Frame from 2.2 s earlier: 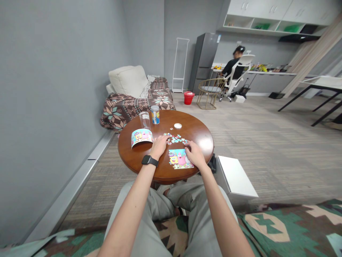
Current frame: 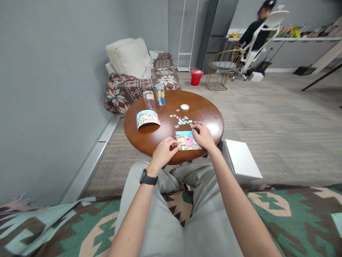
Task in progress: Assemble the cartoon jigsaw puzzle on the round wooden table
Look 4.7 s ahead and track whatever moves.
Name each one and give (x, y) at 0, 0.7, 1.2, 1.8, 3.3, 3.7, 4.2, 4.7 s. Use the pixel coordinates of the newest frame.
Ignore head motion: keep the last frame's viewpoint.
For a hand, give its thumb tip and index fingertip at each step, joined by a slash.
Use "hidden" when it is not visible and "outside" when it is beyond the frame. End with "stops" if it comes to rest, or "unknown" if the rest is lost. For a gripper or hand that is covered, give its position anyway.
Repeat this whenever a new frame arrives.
left hand: (179, 147)/(180, 147) (180, 149)/(181, 147) (180, 149)/(181, 147) (180, 150)/(181, 146) (182, 152)/(180, 138) (184, 150)/(181, 137) (193, 144)/(193, 134) (191, 145)/(196, 141)
right hand: (193, 130)/(191, 129) (186, 138)/(183, 135) (187, 136)/(184, 135) (187, 136)/(184, 135) (198, 130)/(192, 128) (199, 129)/(194, 128) stops

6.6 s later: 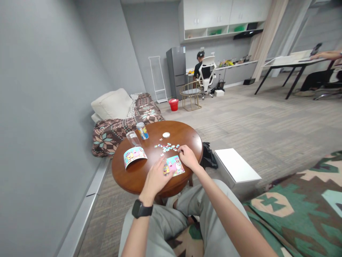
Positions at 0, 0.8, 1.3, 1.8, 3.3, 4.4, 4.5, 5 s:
left hand: (172, 170)/(167, 159) (168, 179)/(163, 162) (168, 179)/(164, 163) (165, 179)/(164, 164) (167, 178)/(164, 164) (163, 172)/(163, 166) (163, 172)/(163, 166) (164, 174)/(164, 168)
right hand: (182, 152)/(177, 152) (180, 155)/(174, 158) (179, 156)/(173, 158) (184, 153)/(179, 158) (183, 154)/(178, 151) stops

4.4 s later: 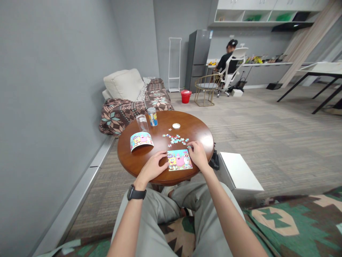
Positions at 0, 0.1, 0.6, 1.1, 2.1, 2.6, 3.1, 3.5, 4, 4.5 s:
left hand: (169, 162)/(169, 156) (168, 163)/(169, 157) (169, 165)/(170, 159) (170, 165)/(170, 159) (168, 163)/(169, 158) (169, 148)/(169, 149) (170, 141)/(170, 140) (174, 143)/(172, 142) stops
right hand: (190, 147)/(186, 147) (190, 147)/(187, 147) (193, 148)/(187, 147) (191, 148)/(187, 148) (184, 138)/(181, 137) (181, 137)/(180, 137) (181, 137)/(180, 135) (181, 138)/(179, 138) stops

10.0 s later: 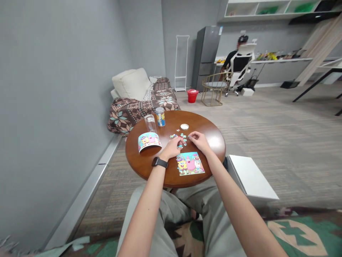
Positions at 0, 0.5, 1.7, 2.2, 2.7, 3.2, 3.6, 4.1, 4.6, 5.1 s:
left hand: (180, 148)/(184, 145) (179, 141)/(179, 139) (174, 140)/(178, 136) (175, 142)/(178, 138) stops

